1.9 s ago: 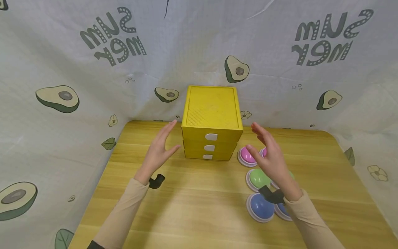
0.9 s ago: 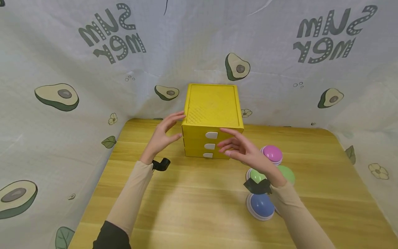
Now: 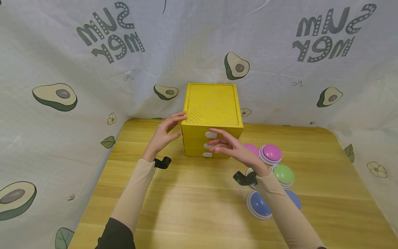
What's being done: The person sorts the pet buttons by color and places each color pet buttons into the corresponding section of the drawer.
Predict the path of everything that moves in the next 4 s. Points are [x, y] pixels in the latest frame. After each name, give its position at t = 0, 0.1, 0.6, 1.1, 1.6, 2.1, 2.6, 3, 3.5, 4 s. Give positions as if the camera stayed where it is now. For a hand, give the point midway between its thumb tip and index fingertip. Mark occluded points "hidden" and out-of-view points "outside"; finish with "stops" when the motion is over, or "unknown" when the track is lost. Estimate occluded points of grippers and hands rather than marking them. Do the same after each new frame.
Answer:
yellow drawer with white handle: [211, 133] [211, 133] [211, 133] [211, 138] [211, 145] [211, 150] [212, 152] stops
right hand: [219, 140] [219, 139] [219, 140] [219, 152] [220, 168] [220, 182] [222, 187] [220, 190] [221, 188] [231, 189]

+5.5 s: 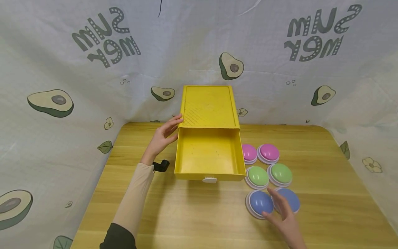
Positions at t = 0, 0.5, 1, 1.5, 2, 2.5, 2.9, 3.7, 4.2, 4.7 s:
blue pet button: [260, 204] [257, 201] [256, 201] [261, 197] [270, 179] [265, 162] [243, 151] [205, 150] [194, 153] [191, 159]
right hand: [275, 204] [267, 202] [266, 203] [271, 198] [282, 181] [277, 164] [254, 152] [212, 149] [198, 151] [196, 153]

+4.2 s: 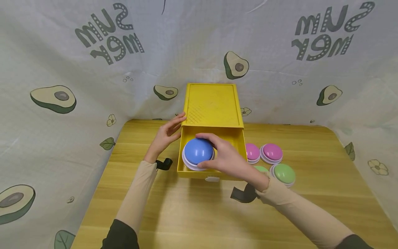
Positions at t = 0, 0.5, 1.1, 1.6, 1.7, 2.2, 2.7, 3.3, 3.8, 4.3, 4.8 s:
blue pet button: [198, 154] [195, 160] stops
right hand: [203, 152] [200, 154] [209, 153] [236, 150] [242, 150] [271, 159] [297, 174] [310, 190] [309, 198] [303, 200] [300, 200]

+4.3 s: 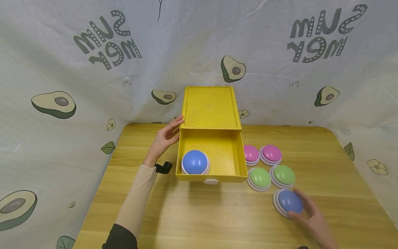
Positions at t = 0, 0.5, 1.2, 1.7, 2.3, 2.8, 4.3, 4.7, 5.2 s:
blue pet button: [289, 203] [288, 203] [293, 197] [292, 184] [280, 167] [256, 155] [224, 161] stops
right hand: [302, 201] [299, 200] [305, 195] [304, 182] [292, 166] [268, 155] [235, 157] [236, 157] [241, 161]

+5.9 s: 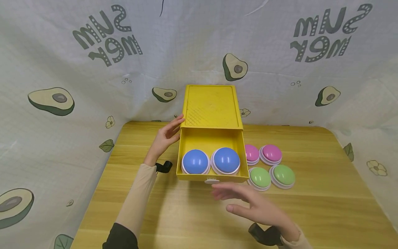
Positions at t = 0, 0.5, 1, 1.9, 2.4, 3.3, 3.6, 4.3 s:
yellow drawer with white handle: [212, 154] [212, 154] [212, 154] [211, 144] [212, 139] [212, 136] stops
right hand: [227, 198] [223, 194] [223, 190] [220, 162] [219, 148] [219, 141] [223, 144] [225, 156]

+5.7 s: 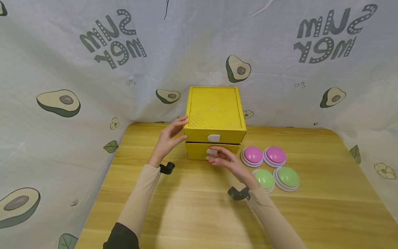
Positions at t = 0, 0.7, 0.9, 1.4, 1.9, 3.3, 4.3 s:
yellow drawer with white handle: [213, 150] [214, 156] [214, 158] [213, 164] [213, 167] stops
right hand: [219, 155] [221, 172] [221, 177] [221, 191] [222, 200] [222, 202] [275, 177]

